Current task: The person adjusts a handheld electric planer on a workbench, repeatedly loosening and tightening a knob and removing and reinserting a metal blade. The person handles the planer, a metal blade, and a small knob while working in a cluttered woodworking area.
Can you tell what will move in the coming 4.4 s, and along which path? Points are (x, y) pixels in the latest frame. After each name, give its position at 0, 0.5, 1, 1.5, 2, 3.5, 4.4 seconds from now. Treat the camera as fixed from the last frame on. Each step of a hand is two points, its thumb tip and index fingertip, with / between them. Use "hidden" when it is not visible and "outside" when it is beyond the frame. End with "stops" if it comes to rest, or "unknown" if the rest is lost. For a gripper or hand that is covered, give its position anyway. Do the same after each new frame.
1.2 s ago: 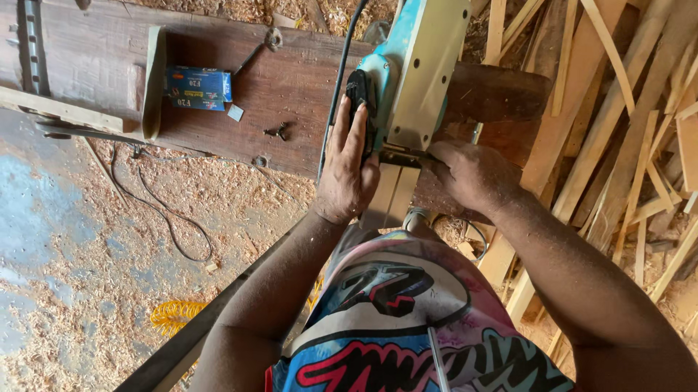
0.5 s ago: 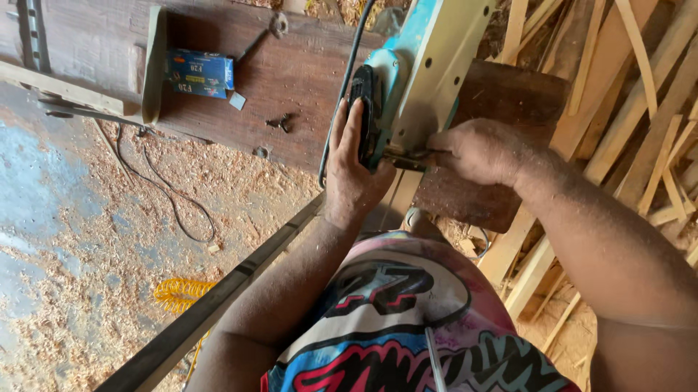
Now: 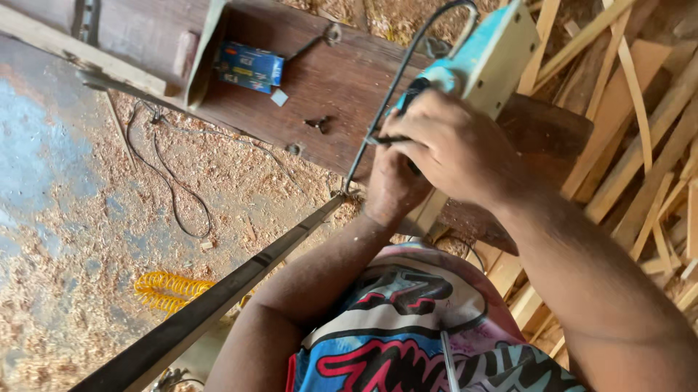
dark metal blade clamp plate with three holes: (390, 139) (372, 135) stops
flat silver planer blade: hidden hidden hidden hidden (536, 231) (457, 333) (433, 334)
left hand: (437, 161)/(420, 117) (450, 165)/(425, 104) (444, 165)/(424, 106) (475, 188)/(454, 120) (443, 203)/(444, 157) (443, 298)/(446, 282) (428, 282)/(440, 268)
right hand: (393, 147)/(393, 140) (392, 73)/(388, 76) (466, 168)/(465, 160) (512, 162)/(523, 157) (559, 215)/(535, 177) (501, 274)/(501, 272) (467, 297)/(465, 284)

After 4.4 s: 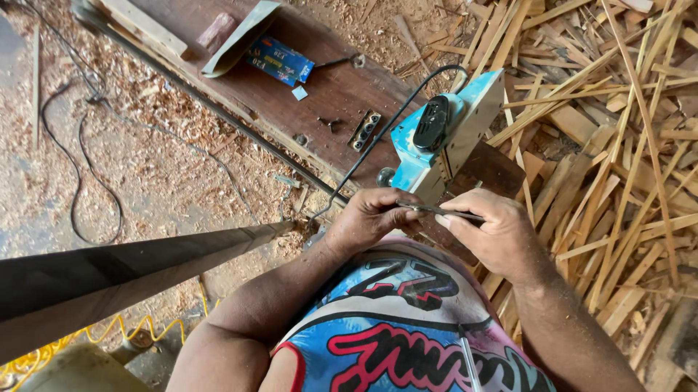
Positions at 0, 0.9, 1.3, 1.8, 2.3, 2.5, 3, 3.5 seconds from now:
flat silver planer blade: (438, 211) (411, 203) (411, 205) (405, 194) (389, 188) (352, 149) (326, 95) (326, 95)
left hand: (414, 213)/(423, 207) (399, 206)/(402, 170) (390, 190)/(401, 171) (394, 215)/(398, 186) (381, 208)/(392, 192) (338, 163)/(347, 156) (297, 125)/(289, 122) (321, 193)/(320, 181)
right hand: (447, 219)/(447, 209) (431, 217)/(431, 199) (424, 219)/(427, 199) (436, 193)/(426, 185) (419, 201)/(429, 161) (444, 229)/(441, 196) (491, 267)/(484, 268) (470, 256)/(472, 244)

